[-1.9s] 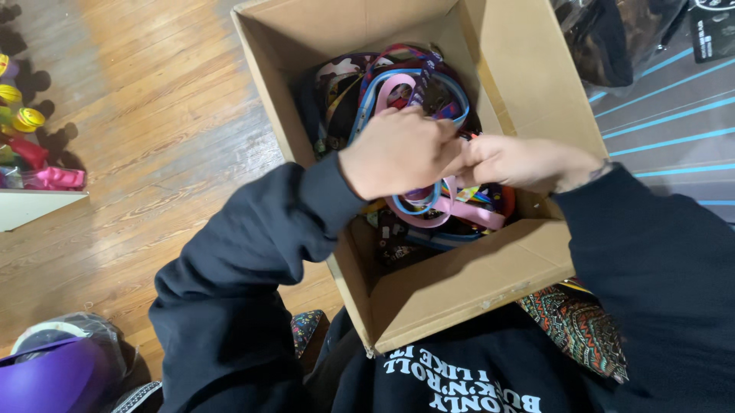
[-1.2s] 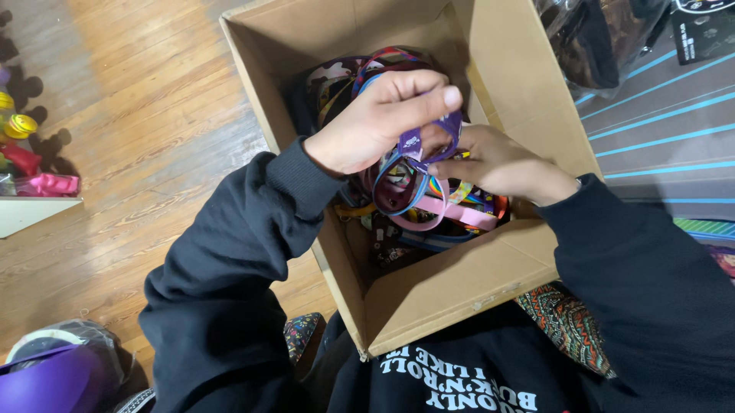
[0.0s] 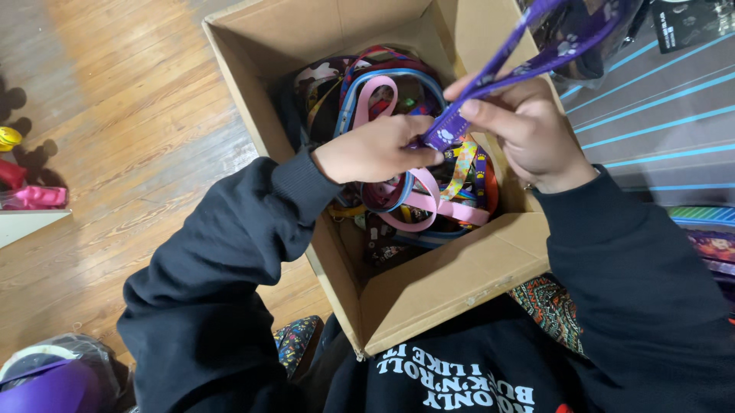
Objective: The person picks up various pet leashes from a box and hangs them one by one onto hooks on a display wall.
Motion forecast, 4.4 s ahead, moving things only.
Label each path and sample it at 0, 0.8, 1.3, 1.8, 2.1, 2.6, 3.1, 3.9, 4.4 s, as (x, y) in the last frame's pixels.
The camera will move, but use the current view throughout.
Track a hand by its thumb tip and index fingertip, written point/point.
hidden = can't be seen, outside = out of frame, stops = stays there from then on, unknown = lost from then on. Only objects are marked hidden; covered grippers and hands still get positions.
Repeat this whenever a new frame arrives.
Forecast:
purple paw-print leash: (477, 92) (394, 52) (446, 133) (459, 180) (482, 168) (584, 154) outside outside outside
left hand: (440, 157)/(431, 155) (422, 88)/(420, 105) (438, 194)/(441, 148) (480, 224)/(489, 191) (513, 231)/(496, 195) (607, 277)/(608, 235) outside unknown
right hand: (461, 106)/(449, 96) (452, 176)/(459, 177) (486, 195)/(486, 189) (504, 214)/(495, 202) (528, 216)/(530, 202) (658, 269)/(693, 267) outside unknown

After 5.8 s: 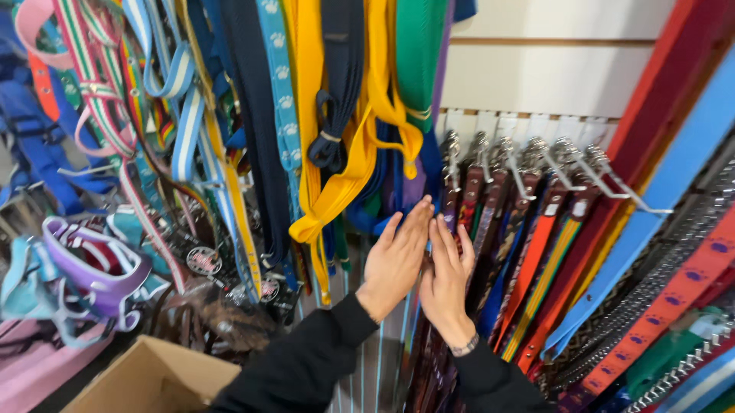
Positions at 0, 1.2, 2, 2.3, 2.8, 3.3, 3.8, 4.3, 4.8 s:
left hand: (415, 240)/(432, 209) outside outside outside outside outside outside outside outside
right hand: (432, 260)/(431, 224) outside outside (211, 375)/(219, 373) outside outside outside outside outside

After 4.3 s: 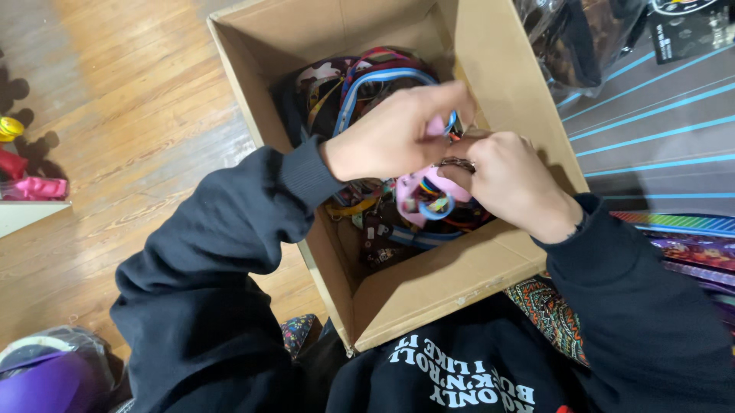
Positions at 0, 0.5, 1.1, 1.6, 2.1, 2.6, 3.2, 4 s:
pink leash: (423, 178) (443, 140) (437, 146) (454, 163) (574, 207) outside outside outside
left hand: (459, 146)/(462, 127) (474, 97)/(467, 79) (444, 171)/(461, 125) (456, 207)/(472, 182) (565, 232)/(584, 204) outside outside unknown
right hand: (438, 173)/(441, 160) (434, 153)/(432, 147) (460, 165)/(452, 142) (461, 193)/(471, 168) (576, 226)/(648, 220) outside unknown

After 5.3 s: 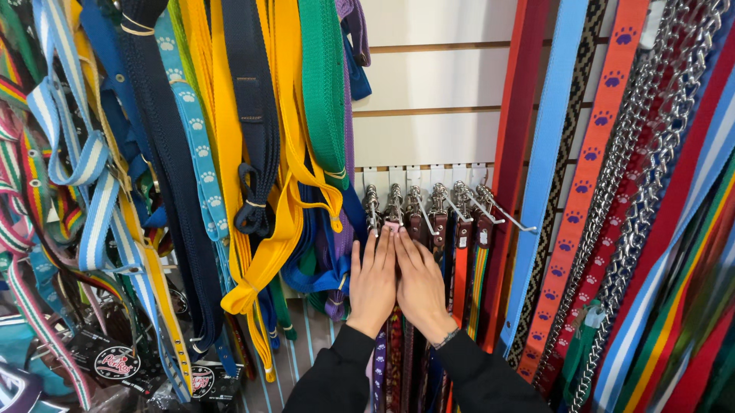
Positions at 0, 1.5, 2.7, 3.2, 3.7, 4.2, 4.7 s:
pink leash: (392, 229) outside stops
left hand: (389, 262)/(394, 232) outside outside outside outside outside outside
right hand: (406, 268)/(395, 233) outside outside outside outside outside outside

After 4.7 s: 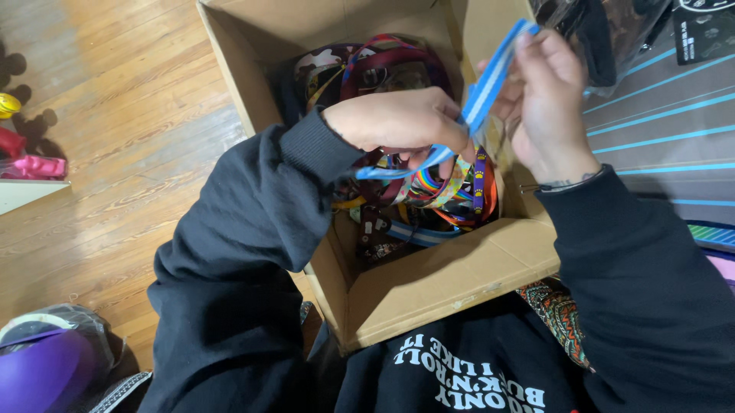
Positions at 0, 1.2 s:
blue and white striped leash: (480, 101) (463, 68)
left hand: (474, 156)/(460, 168) (458, 101)/(451, 118)
right hand: (522, 34)/(516, 47) (472, 101)/(456, 84)

